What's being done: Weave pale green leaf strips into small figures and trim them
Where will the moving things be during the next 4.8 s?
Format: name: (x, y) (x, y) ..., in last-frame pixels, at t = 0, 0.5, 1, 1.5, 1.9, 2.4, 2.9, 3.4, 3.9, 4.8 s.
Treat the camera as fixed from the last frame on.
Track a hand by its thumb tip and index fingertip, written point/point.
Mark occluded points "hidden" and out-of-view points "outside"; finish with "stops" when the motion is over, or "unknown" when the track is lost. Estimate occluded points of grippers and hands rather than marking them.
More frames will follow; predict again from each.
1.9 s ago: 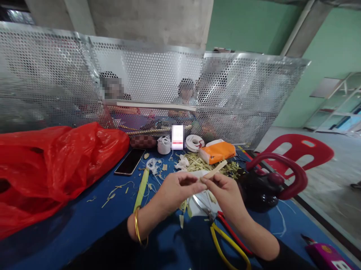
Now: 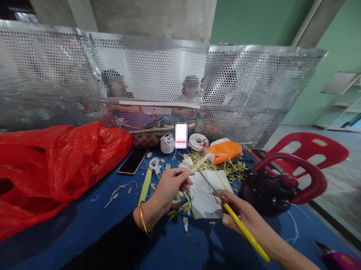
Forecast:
scissors with red and yellow handles: (227, 206) (225, 208) (224, 208) (223, 208) (225, 200) (225, 192) (216, 182) (225, 176) (221, 180) (218, 180)
pale green leaf strip: (199, 164) (206, 172) (206, 172) (204, 172) (196, 167) (179, 158) (191, 169) (196, 178) stops
left hand: (193, 172)/(194, 177) (197, 180)/(201, 183) (198, 181)/(202, 183) (199, 179)/(200, 185) (196, 171)/(196, 177) (185, 159)/(183, 164) (191, 173)/(194, 176) (190, 169)/(191, 171) (187, 165)/(186, 167) (188, 164)/(187, 167)
right hand: (218, 216)/(213, 195) (216, 212)/(210, 198) (214, 214)/(209, 202) (214, 213)/(208, 206) (220, 202)/(219, 189) (215, 196)/(216, 184) (201, 179)/(202, 173) (212, 172)/(209, 167) (203, 181)/(205, 171) (203, 183)/(205, 171)

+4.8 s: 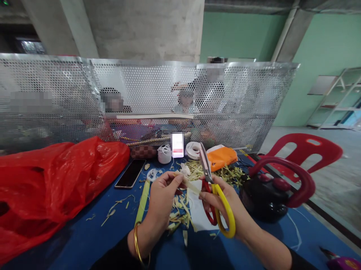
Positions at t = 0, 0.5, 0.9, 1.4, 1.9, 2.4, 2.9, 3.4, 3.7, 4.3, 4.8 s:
scissors with red and yellow handles: (213, 189) (213, 192) (210, 191) (213, 186) (207, 191) (203, 197) (202, 192) (198, 200) stops
pale green leaf strip: (192, 186) (202, 198) (201, 198) (200, 196) (169, 168) (178, 176) (179, 184) (170, 196) (189, 177) (175, 168) (173, 168)
left hand: (183, 174)/(183, 178) (200, 198)/(204, 202) (199, 196)/(200, 207) (200, 196)/(198, 201) (172, 169)/(173, 173) (179, 177)/(182, 181) (180, 171)/(182, 173) (175, 169)/(180, 168) (187, 176)/(188, 179) (182, 174)/(181, 180) (181, 175)/(182, 179)
right hand: (198, 193)/(201, 180) (199, 198)/(200, 185) (198, 199)/(198, 186) (198, 194)/(201, 180) (199, 199)/(198, 181) (197, 202)/(194, 193) (210, 195)/(203, 185) (171, 184)/(173, 188) (188, 168)/(191, 174) (188, 174)/(183, 172) (186, 179)/(178, 183)

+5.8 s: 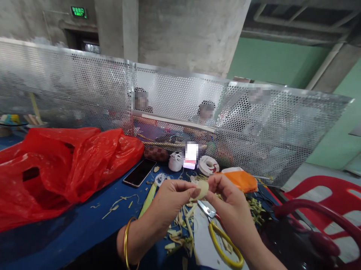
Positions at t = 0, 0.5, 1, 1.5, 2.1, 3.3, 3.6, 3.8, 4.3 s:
pale green leaf strip: (202, 188) (196, 180) (196, 180) (198, 182) (203, 181) (195, 182) (195, 182) (196, 181) (200, 184)
right hand: (202, 188)/(207, 191) (206, 194)/(200, 195) (205, 193)/(201, 195) (205, 187)/(205, 196) (202, 187)/(202, 190) (206, 191)/(202, 191) (206, 194)/(199, 196) (207, 193)/(201, 196) (205, 191)/(203, 198)

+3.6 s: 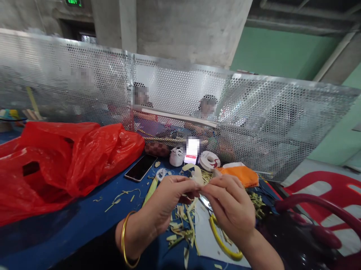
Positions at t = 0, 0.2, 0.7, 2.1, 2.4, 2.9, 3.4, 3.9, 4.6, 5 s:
pale green leaf strip: (197, 176) (198, 175) (202, 179) (199, 186) (200, 184) (200, 180) (197, 170) (200, 174) (209, 180) (198, 179)
left hand: (200, 186)/(199, 193) (202, 185)/(201, 195) (204, 184)/(203, 191) (208, 185)/(206, 192) (209, 182)/(203, 191) (206, 182)/(204, 194) (200, 177)/(196, 187) (203, 183)/(197, 192) (203, 186)/(204, 188) (201, 182)/(200, 190)
right hand: (208, 188)/(201, 190) (209, 187)/(203, 190) (207, 186)/(205, 192) (207, 182)/(208, 190) (207, 182)/(210, 191) (204, 183)/(209, 193) (207, 181)/(207, 178) (208, 186)/(201, 188) (207, 184)/(207, 192) (204, 182)/(204, 186)

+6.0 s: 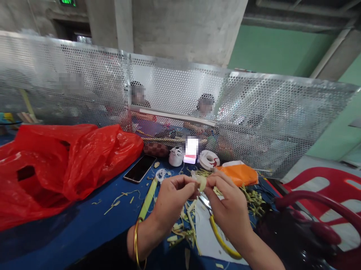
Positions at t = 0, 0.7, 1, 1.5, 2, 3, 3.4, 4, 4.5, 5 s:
pale green leaf strip: (201, 182) (198, 185) (198, 185) (205, 184) (197, 184) (192, 180) (191, 180) (196, 179) (194, 180) (193, 176)
left hand: (200, 184)/(201, 190) (203, 184)/(201, 190) (202, 186)/(202, 189) (201, 184)/(201, 185) (203, 185)/(198, 186) (198, 183)/(198, 184) (197, 185)/(196, 184) (199, 179)/(197, 187) (199, 181)/(198, 186) (197, 179)/(195, 186)
right hand: (205, 183)/(205, 193) (204, 183)/(202, 188) (205, 182)/(203, 189) (203, 182)/(204, 192) (200, 182)/(202, 190) (206, 185)/(199, 185) (204, 184)/(199, 187) (201, 184)/(198, 187) (201, 182)/(203, 183) (202, 186)/(197, 187)

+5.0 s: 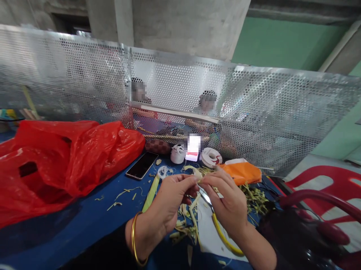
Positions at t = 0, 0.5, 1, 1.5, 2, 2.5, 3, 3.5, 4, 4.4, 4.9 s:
pale green leaf strip: (196, 173) (200, 173) (206, 179) (196, 178) (203, 180) (199, 176) (197, 176) (199, 177) (201, 181) (201, 180) (199, 174)
right hand: (206, 183)/(200, 184) (206, 181)/(203, 184) (205, 179)/(205, 182) (206, 183)/(200, 183) (207, 181)/(205, 184) (205, 179)/(206, 180) (206, 183)/(201, 184) (204, 181)/(202, 185) (203, 180)/(205, 185) (203, 178)/(204, 181) (207, 183)/(200, 184)

